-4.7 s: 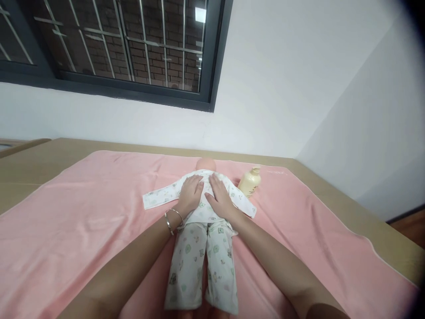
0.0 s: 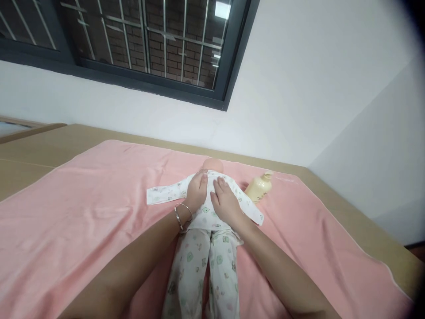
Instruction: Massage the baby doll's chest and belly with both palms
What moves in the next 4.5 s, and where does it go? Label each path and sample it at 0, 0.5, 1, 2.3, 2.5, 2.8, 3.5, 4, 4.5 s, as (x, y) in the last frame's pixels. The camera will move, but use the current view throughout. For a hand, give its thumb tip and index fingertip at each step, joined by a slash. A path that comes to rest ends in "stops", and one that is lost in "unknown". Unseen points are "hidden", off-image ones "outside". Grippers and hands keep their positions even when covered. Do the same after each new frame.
left hand: (205, 174)/(210, 170) (204, 176)/(208, 170) (209, 182)/(211, 175) (217, 189)/(210, 177) (217, 188)/(206, 175) (214, 191)/(214, 182) (217, 192)/(209, 177) (215, 194)/(208, 177) (211, 184)/(206, 175)
right hand: (212, 191)/(213, 180) (213, 190)/(218, 179) (214, 187)/(219, 176) (219, 188)/(214, 179) (222, 182)/(221, 176) (218, 193)/(215, 182) (219, 183)/(220, 176) stops

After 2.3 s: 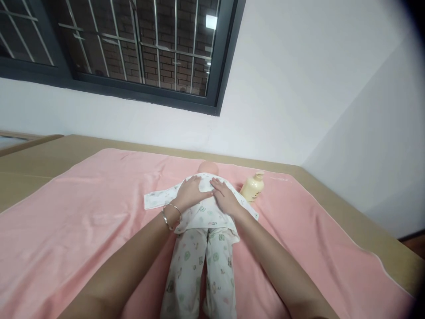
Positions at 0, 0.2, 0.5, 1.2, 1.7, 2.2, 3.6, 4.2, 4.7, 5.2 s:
left hand: (212, 191)/(205, 180) (212, 191)/(202, 178) (209, 193)/(209, 184) (212, 194)/(204, 180) (211, 196)/(203, 180) (206, 186)/(202, 179) (209, 192)/(211, 189) (209, 185)/(205, 176) (208, 186)/(205, 178) (206, 185)/(206, 181)

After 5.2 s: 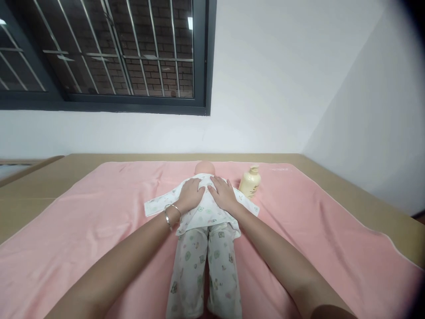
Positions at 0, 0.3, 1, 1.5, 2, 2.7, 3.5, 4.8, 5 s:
right hand: (209, 185)/(210, 178) (209, 185)/(210, 178) (209, 185)/(210, 178) (208, 188)/(207, 181) (208, 186)/(206, 179) (206, 192)/(204, 184) (206, 190)/(202, 183) unknown

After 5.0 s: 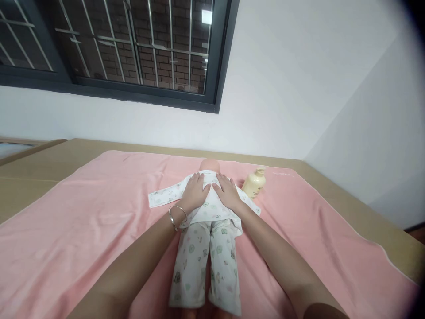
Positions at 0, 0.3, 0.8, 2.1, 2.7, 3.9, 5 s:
left hand: (208, 184)/(203, 175) (209, 185)/(203, 175) (209, 190)/(206, 180) (209, 185)/(205, 176) (205, 192)/(209, 187) (204, 183)/(202, 176) (205, 185)/(202, 178)
right hand: (213, 183)/(216, 175) (213, 183)/(215, 176) (213, 189)/(215, 180) (215, 183)/(215, 176) (209, 192)/(205, 183) (210, 187)/(211, 175) (210, 191)/(211, 178)

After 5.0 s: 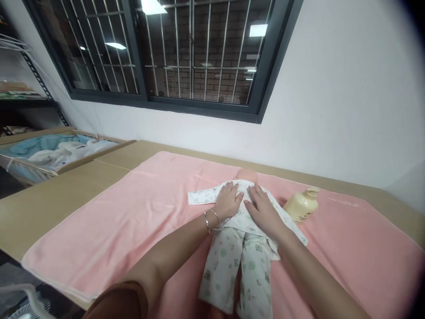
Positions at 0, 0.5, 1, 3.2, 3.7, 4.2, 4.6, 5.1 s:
left hand: (241, 193)/(238, 185) (266, 182)/(274, 184) (270, 171)/(291, 179) (258, 187)/(276, 195) (258, 238)/(265, 202) unknown
right hand: (246, 199)/(248, 187) (296, 182)/(316, 170) (299, 187)/(308, 181) (248, 235)/(256, 194) (248, 259)/(252, 209) (251, 206)/(254, 181) (238, 203)/(233, 193) (241, 200)/(237, 189)

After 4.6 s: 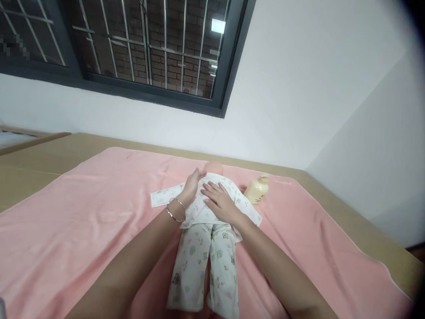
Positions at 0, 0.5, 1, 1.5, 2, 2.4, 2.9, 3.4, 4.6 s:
left hand: (197, 167)/(207, 171) (203, 176)/(203, 171) (204, 177)/(202, 170) (205, 179)/(209, 175) (211, 185)/(213, 185) (214, 187)/(208, 177) (212, 183)/(210, 180) (209, 185)/(209, 180) (212, 184)/(208, 176)
right hand: (205, 199)/(200, 190) (208, 195)/(204, 185) (209, 197)/(209, 185) (216, 188)/(220, 179) (216, 190)/(212, 183) (220, 184)/(223, 179) (218, 185)/(216, 181) (219, 187)/(221, 180) unknown

